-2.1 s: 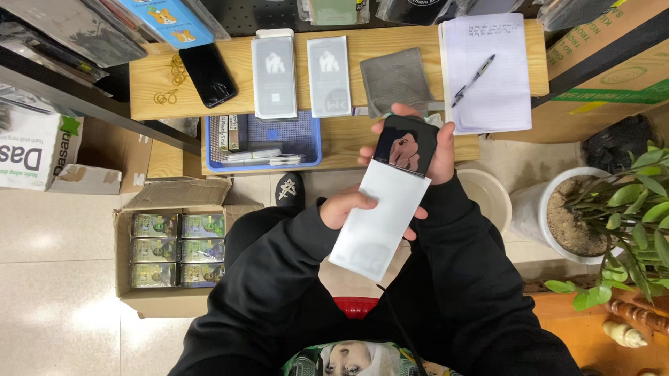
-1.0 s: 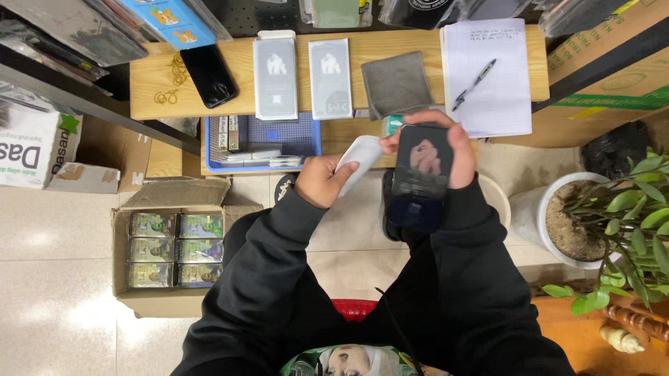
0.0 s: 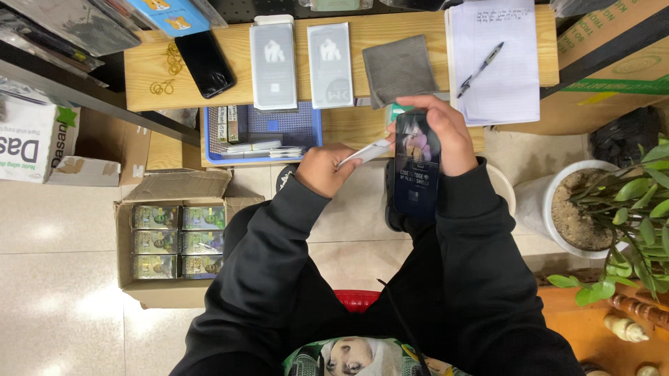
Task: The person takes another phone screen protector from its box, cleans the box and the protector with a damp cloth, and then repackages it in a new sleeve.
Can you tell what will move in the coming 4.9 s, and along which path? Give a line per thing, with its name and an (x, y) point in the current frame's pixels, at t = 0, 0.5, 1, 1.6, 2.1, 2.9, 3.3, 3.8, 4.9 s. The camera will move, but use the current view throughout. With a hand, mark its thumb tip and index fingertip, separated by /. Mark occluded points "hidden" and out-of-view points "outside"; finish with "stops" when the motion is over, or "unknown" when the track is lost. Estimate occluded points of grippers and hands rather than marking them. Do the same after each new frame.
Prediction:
black glass screen protector with gorilla logo: (417, 167) (422, 151) (408, 154) (362, 171) (321, 138) (355, 169) (324, 139) (347, 158) (341, 152)
white translucent protector sleeve: (363, 154) (373, 173) (367, 186) (353, 229) (317, 205) (339, 223) (322, 206) (337, 218) (331, 215)
left hand: (360, 164)/(357, 169) (381, 169)/(383, 167) (371, 156)/(389, 161) (335, 140)/(391, 157) (292, 120)/(340, 116) (333, 144)/(366, 143) (294, 120)/(339, 113) (329, 130)/(354, 136) (330, 110)/(353, 116)
right hand: (425, 119)/(393, 108) (468, 96)/(413, 89) (460, 98)/(405, 93) (404, 158)/(385, 106) (332, 222)/(305, 181) (371, 175)/(350, 132) (336, 235)/(310, 187) (350, 194)/(327, 155) (339, 211)/(318, 172)

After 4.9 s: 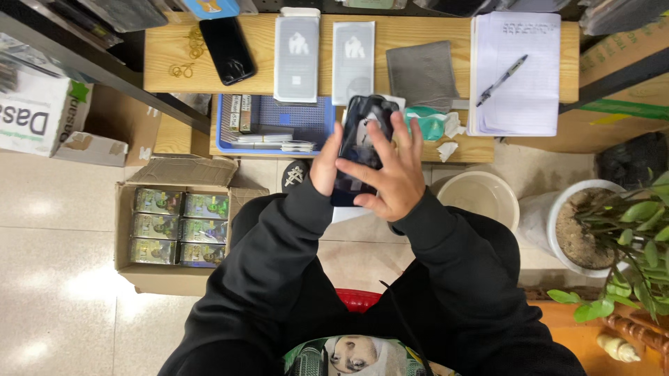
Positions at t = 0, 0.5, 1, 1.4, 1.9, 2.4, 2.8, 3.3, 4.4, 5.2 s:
black glass screen protector with gorilla logo: (363, 149) (381, 177) (378, 175) (368, 159) (342, 135) (297, 111) (319, 121) (306, 116) (337, 131) (388, 151)
white translucent protector sleeve: (348, 212) (356, 226) (367, 141) (360, 217) (352, 196) (323, 170) (331, 180) (327, 171) (325, 137) (371, 144)
left hand: (359, 106)/(378, 115) (367, 146)/(399, 160) (367, 146)/(382, 140) (345, 137)/(379, 136) (311, 110)/(361, 102) (261, 93)/(305, 73) (284, 101)/(328, 88) (267, 95)/(317, 84) (334, 115)/(310, 88) (403, 195)/(371, 104)
right hand: (356, 209)/(337, 168) (396, 175)/(389, 119) (378, 181)/(375, 122) (387, 166)/(400, 102) (378, 181)/(367, 124) (370, 203)/(340, 167) (338, 226)/(318, 183) (364, 197)/(350, 155) (369, 210)/(338, 177) (406, 148)/(411, 100)

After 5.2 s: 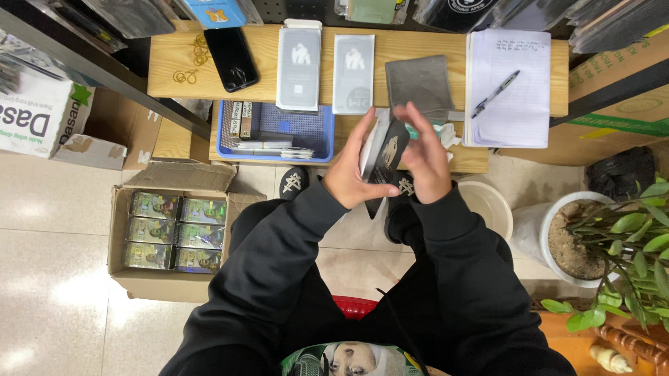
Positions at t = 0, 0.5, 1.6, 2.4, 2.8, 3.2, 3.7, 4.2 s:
black glass screen protector with gorilla logo: (387, 159) (414, 164) (407, 163) (415, 164) (430, 161) (417, 163) (435, 145) (440, 144)
white translucent protector sleeve: (370, 151) (339, 138) (347, 139) (350, 143) (372, 170) (374, 178) (376, 170) (374, 177)
left hand: (401, 202)/(371, 113) (361, 144)/(330, 98) (374, 154)/(348, 110) (363, 149)/(352, 112) (380, 160)/(391, 142) (379, 161)/(380, 149) (369, 149)/(370, 151) (379, 153)/(357, 170)
right hand: (404, 156)/(409, 111) (459, 136)/(428, 102) (453, 136)/(417, 108) (462, 142)/(419, 109) (475, 149)/(451, 102) (434, 146)/(438, 101) (483, 123)/(465, 95) (492, 123)/(468, 97)

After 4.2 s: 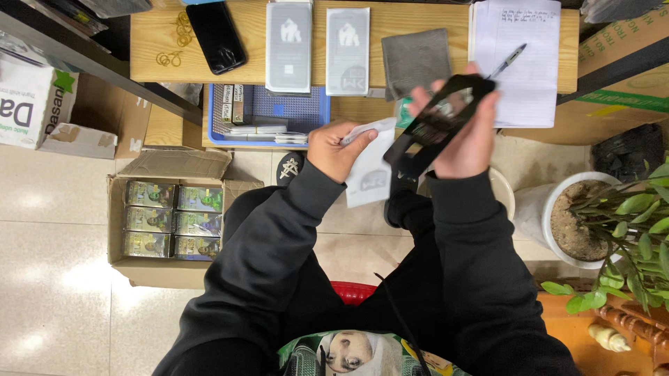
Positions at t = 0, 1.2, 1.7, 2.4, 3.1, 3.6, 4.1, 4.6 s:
black glass screen protector with gorilla logo: (439, 125) (407, 126) hidden hidden hidden hidden hidden hidden
white translucent protector sleeve: (370, 162) (372, 151) (364, 173) (370, 165) (359, 124) (388, 150) (361, 136) (295, 53)
left hand: (374, 136)/(352, 154) (384, 153)/(381, 152) (383, 140)/(376, 143) (385, 152)/(378, 143) (337, 109)/(340, 126) (381, 138)/(372, 152) (353, 120)/(352, 127) (289, 77)/(294, 57)
right hand: (495, 101)/(470, 73) (419, 117)/(454, 85) (376, 153)/(374, 125) (382, 143)/(383, 123) (340, 171)/(340, 180) (411, 107)/(399, 119) (385, 124)/(378, 136) (355, 141)/(353, 137)

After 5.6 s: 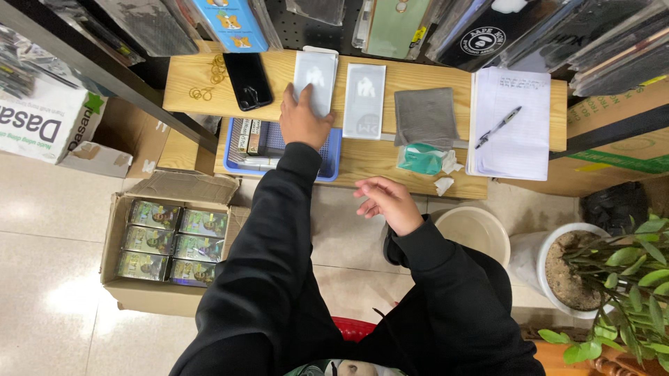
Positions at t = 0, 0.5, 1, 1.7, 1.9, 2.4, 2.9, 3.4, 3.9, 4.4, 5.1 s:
white translucent protector sleeve: (364, 101) (364, 101) (364, 101) (364, 100) (362, 103) (403, 135) (365, 172) (376, 174) (385, 204) (410, 243) (374, 190)
black glass screen protector with gorilla logo: hidden hidden hidden hidden hidden hidden hidden (385, 118) (406, 138) (472, 172) (432, 192)
left hand: (331, 120)/(310, 91) (330, 123)/(308, 97) (328, 126)/(312, 98) (357, 130)/(357, 146) (355, 137)/(356, 148) (378, 169)/(374, 163) (334, 145)/(393, 164) (355, 157)/(410, 182) (363, 166)/(414, 197) (414, 235)/(440, 238) (381, 183)/(369, 197)
right hand: (364, 192)/(358, 189) (364, 193)/(358, 189) (362, 194)/(356, 190) (384, 178)/(378, 173) (383, 180)/(377, 177) (400, 162)/(392, 177) (362, 204)/(362, 219) (375, 207)/(373, 200) (440, 186)/(417, 160) (537, 152)/(466, 129) (476, 160)/(431, 136)

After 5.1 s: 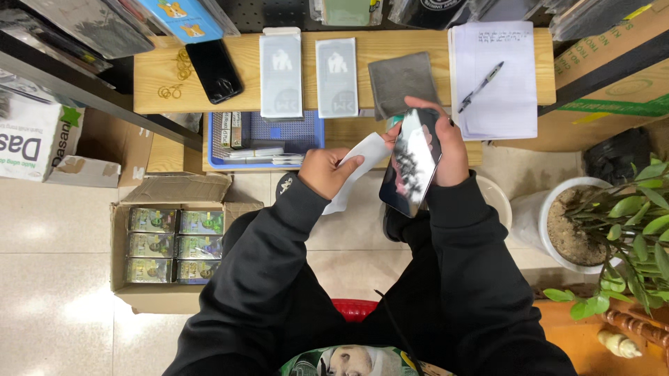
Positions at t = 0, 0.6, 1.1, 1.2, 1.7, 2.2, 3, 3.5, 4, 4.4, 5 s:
white translucent protector sleeve: (355, 169) (372, 176) (367, 234) (367, 237) (348, 222) (313, 198) (338, 221) (307, 199) (333, 217) (330, 212) (329, 211)
black glass screen protector with gorilla logo: (411, 163) (437, 147) (391, 172) (387, 179) (372, 172) (333, 144) (367, 171) (322, 137) (360, 168) (352, 158) (349, 155)
left hand: (362, 161)/(352, 176) (371, 165)/(369, 177) (370, 165)/(412, 173) (369, 164)/(414, 177) (351, 153)/(397, 171) (306, 124)/(355, 125) (351, 151)/(386, 161) (286, 119)/(345, 117) (347, 148)/(373, 146) (332, 137)/(367, 140) (331, 118)/(371, 128)
right hand: (450, 124)/(406, 105) (479, 111)/(430, 91) (425, 128)/(385, 113) (415, 135)/(380, 124) (404, 153)/(392, 113) (338, 214)/(318, 175) (390, 173)/(371, 129) (327, 237)/(301, 200) (377, 186)/(353, 143) (387, 184)/(380, 119) (347, 205)/(327, 167)

